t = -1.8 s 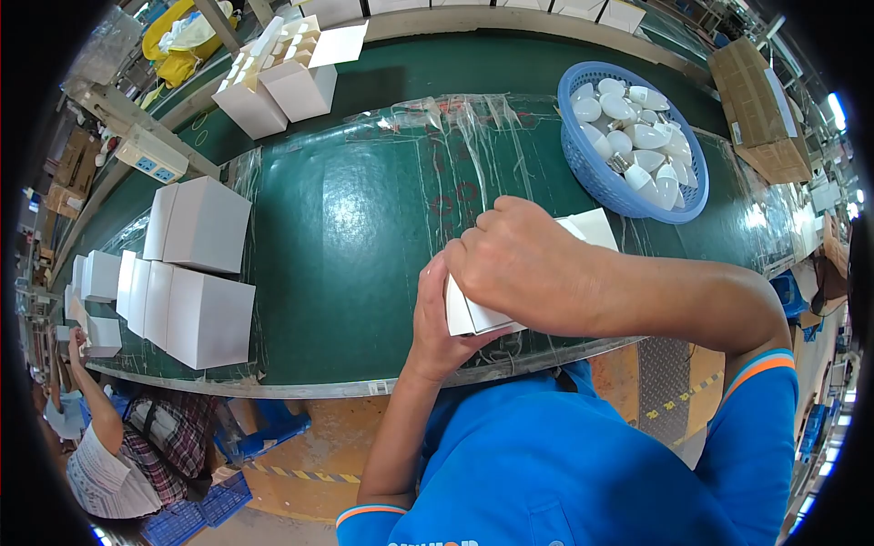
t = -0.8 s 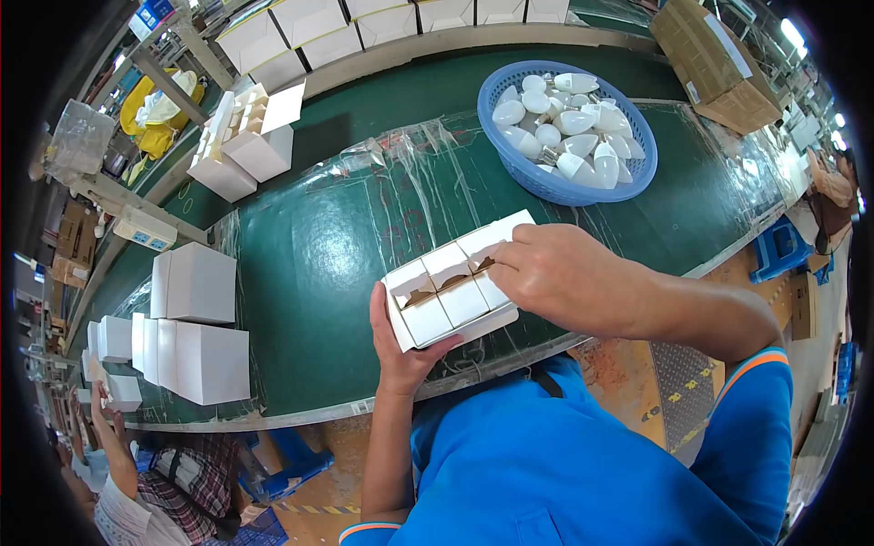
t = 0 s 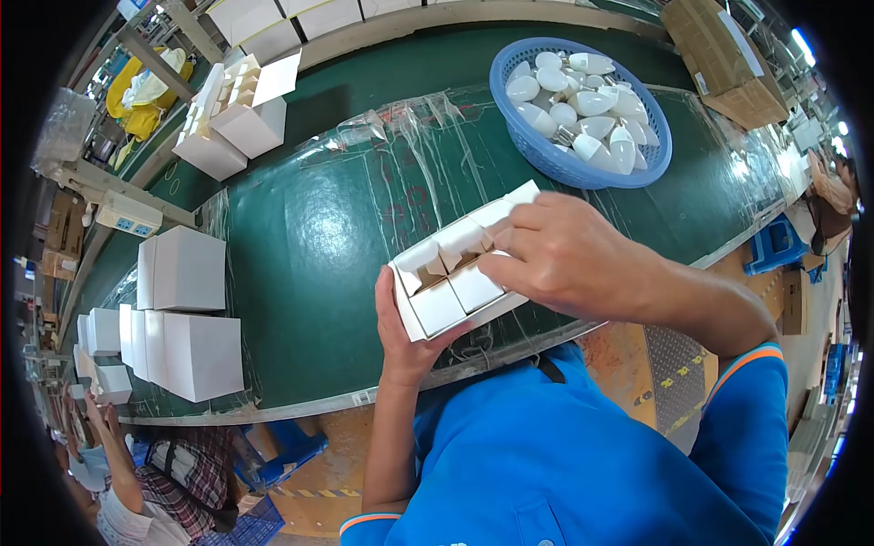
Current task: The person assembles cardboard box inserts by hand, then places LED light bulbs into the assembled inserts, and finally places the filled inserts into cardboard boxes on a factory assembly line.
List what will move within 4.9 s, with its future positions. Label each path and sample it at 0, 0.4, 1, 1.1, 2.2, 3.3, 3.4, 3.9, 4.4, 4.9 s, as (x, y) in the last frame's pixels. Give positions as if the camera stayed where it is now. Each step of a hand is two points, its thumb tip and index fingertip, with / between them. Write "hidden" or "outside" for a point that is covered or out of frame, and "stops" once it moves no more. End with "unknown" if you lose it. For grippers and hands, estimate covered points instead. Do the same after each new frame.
white carton with bulb inserts: (464, 273) (469, 275) (468, 270) (471, 276) (473, 277) (446, 304) (442, 303) (446, 301) (450, 296) (438, 289)
left hand: (474, 329)/(381, 265) (477, 324)/(385, 263) (475, 322)/(386, 265) (476, 324)/(389, 264) (478, 324)/(400, 267) (445, 310)/(461, 288) (448, 310)/(461, 286) (461, 307)/(468, 294) (432, 285)/(454, 251) (425, 249)/(416, 217)
right hand: (516, 275)/(515, 263) (497, 311)/(486, 298) (484, 289)/(482, 275) (485, 291)/(481, 278) (447, 298)/(450, 289) (522, 286)/(519, 286) (513, 295)/(504, 289) (500, 272)/(487, 266) (525, 275)/(518, 265) (497, 256)/(494, 249)

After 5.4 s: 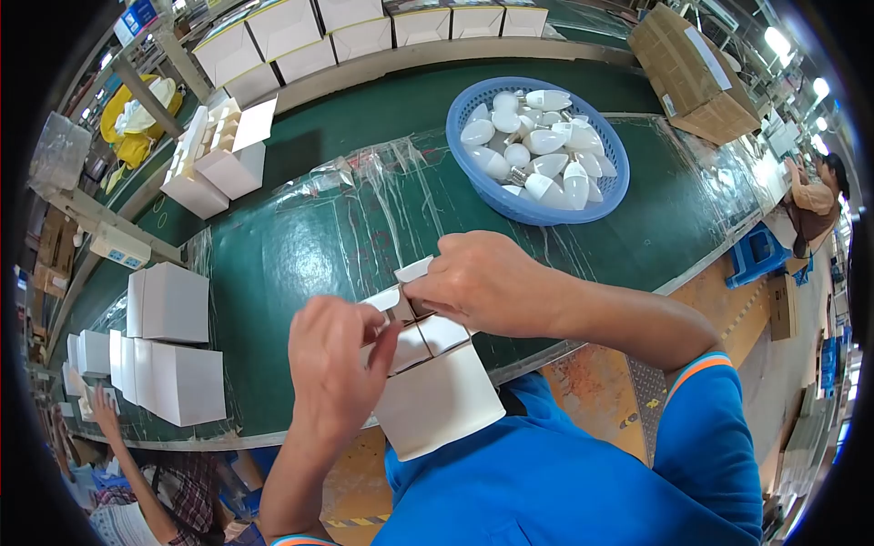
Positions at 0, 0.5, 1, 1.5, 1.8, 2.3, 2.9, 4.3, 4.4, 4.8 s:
left hand: (388, 331)/(377, 324) (398, 343)/(390, 325) (416, 344)/(397, 309) (415, 341)/(412, 306) (414, 343)/(415, 307) (418, 341)/(423, 315) stops
right hand: (435, 304)/(436, 297) (437, 303)/(437, 299) (435, 299)/(437, 293) (432, 299)/(432, 292) (433, 300)/(433, 295) (473, 265)/(486, 259) (436, 301)/(437, 294) (460, 256)/(458, 242) (485, 224)/(485, 207) (440, 293)/(432, 282)

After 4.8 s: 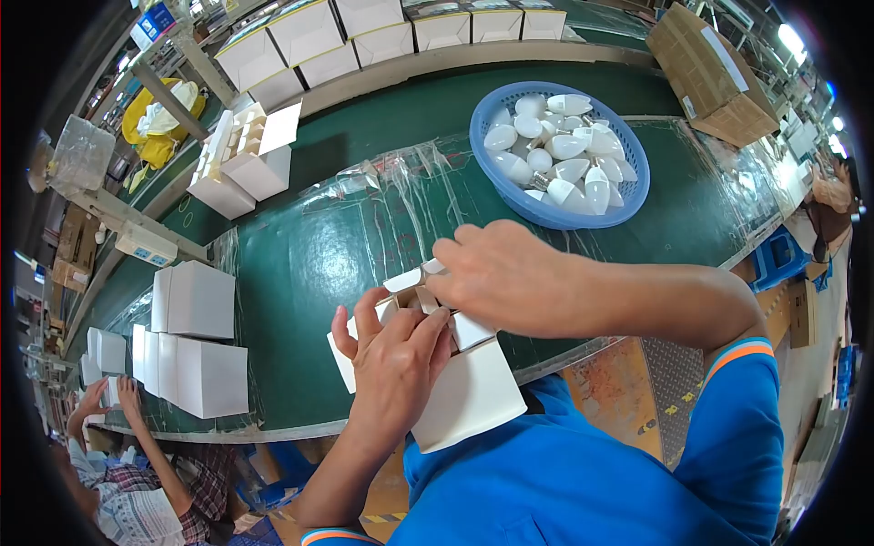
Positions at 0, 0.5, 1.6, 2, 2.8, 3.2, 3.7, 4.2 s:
left hand: (441, 336)/(444, 318) (441, 338)/(444, 319) (441, 338)/(442, 321) (443, 342)/(443, 323) (419, 352)/(413, 327) (424, 351)/(412, 322) (399, 331)/(403, 317) (397, 317)/(391, 289)
right hand: (463, 295)/(456, 285) (468, 299)/(463, 291) (455, 307)/(455, 297) (460, 303)/(462, 292) (465, 324)/(446, 321) (444, 332)/(444, 325) (435, 307)/(431, 304) (434, 308)/(434, 302)

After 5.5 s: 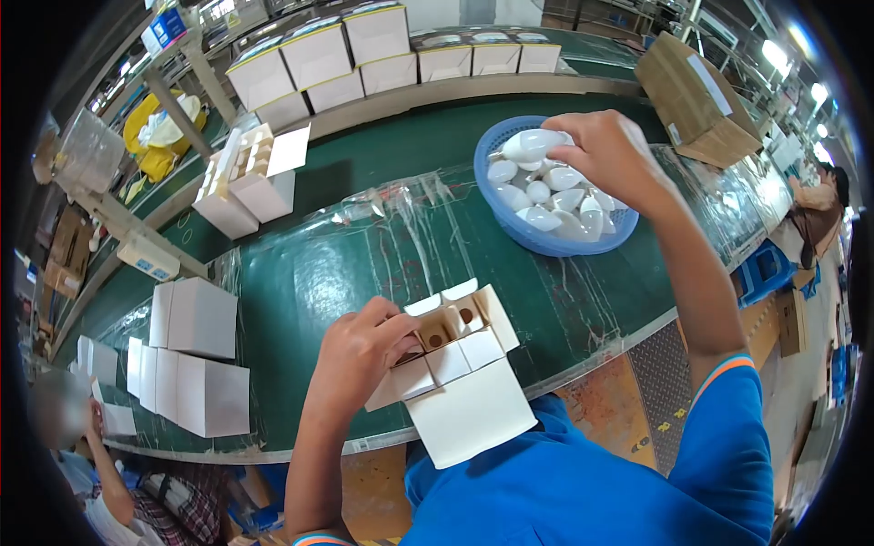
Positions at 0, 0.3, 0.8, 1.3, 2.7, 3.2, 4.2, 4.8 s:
white LED candle bulb: (534, 145) (530, 138) (496, 147) stops
white LED candle bulb: hidden hidden hidden hidden hidden hidden (536, 129) (598, 147)
left hand: (412, 344)/(416, 328) (413, 344)/(422, 327) (385, 314)/(380, 318) (382, 308)/(383, 326) (379, 322)/(387, 329) (377, 321)/(386, 330) (376, 329)/(385, 333) (366, 350)/(351, 319)
right hand: (552, 156)/(548, 131) (540, 144)/(543, 125) (482, 342)/(455, 347) (430, 351)/(430, 345) (407, 347)/(410, 348) (411, 351)/(417, 348) (554, 141)/(547, 118) (617, 168)/(623, 145)

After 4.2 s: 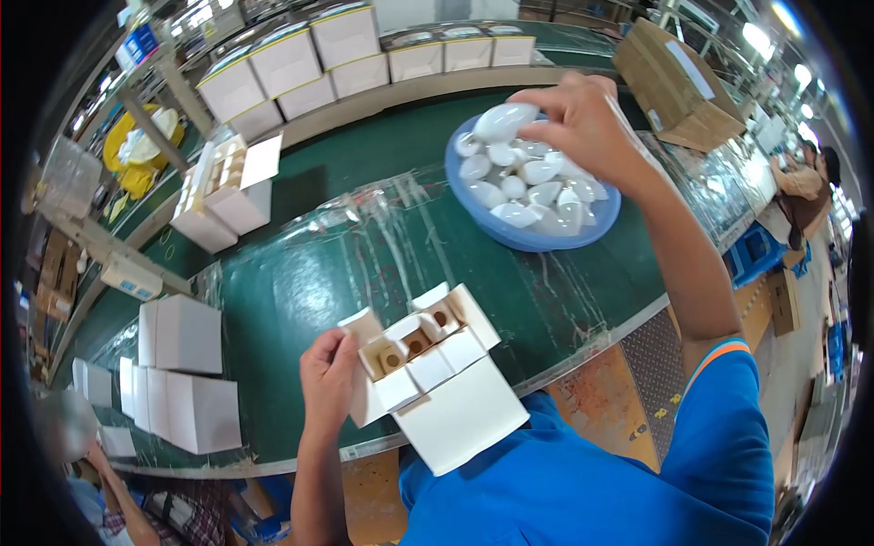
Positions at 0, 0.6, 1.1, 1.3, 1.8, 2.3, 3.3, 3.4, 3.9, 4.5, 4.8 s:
white LED candle bulb: (503, 123) (575, 137) stops
left hand: (353, 338)/(362, 341) (341, 360)/(325, 330) (411, 411)/(420, 393) (421, 402)/(424, 378) (423, 396)/(419, 366) (421, 390)/(417, 359) (426, 385)/(427, 349) (429, 387)/(431, 350) (412, 416)/(401, 390) (408, 400)/(396, 370) (409, 404)/(402, 379)
right hand: (522, 135)/(514, 111) (595, 158)/(600, 134) (478, 380)/(466, 377) (475, 357)/(470, 351) (471, 349)/(468, 341) (469, 352)/(468, 346) (468, 350)/(464, 335) (461, 345)/(461, 333) (444, 370)/(441, 359) (418, 368)/(416, 362) (476, 366)/(457, 360)

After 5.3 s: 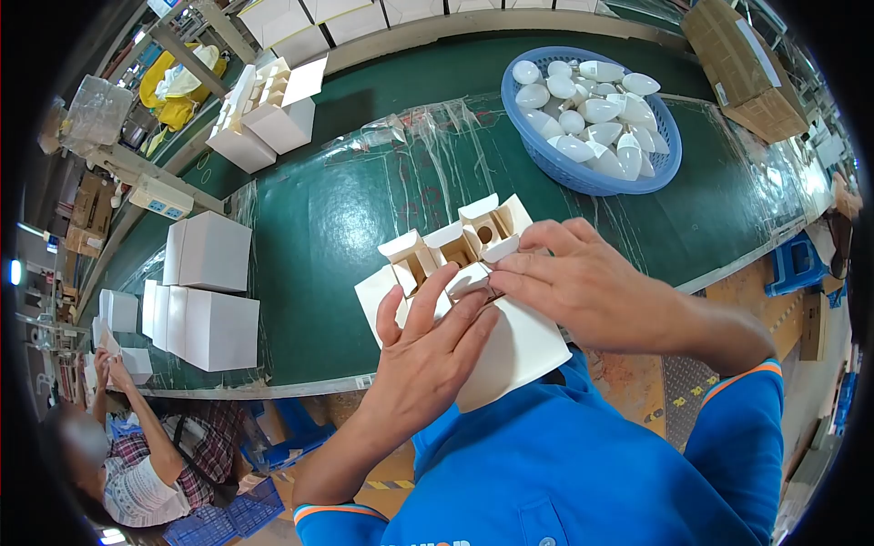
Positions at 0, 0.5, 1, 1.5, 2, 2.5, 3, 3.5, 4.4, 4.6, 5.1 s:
white LED candle bulb: hidden hidden hidden hidden hidden hidden hidden hidden (594, 128) (620, 73) hidden
left hand: (465, 339)/(483, 317) (469, 315)/(491, 278) (471, 303)/(506, 275) (465, 308)/(480, 284) (469, 306)/(483, 283) unknown
right hand: (528, 301)/(507, 278) (535, 285)/(532, 277) (541, 285)/(534, 275) (518, 285)/(511, 269) (505, 281)/(508, 273) (511, 271)/(512, 271) (514, 279)/(513, 274) (511, 275)/(512, 272) (627, 131)/(610, 101) (637, 86)/(633, 68) (589, 217)/(565, 206)

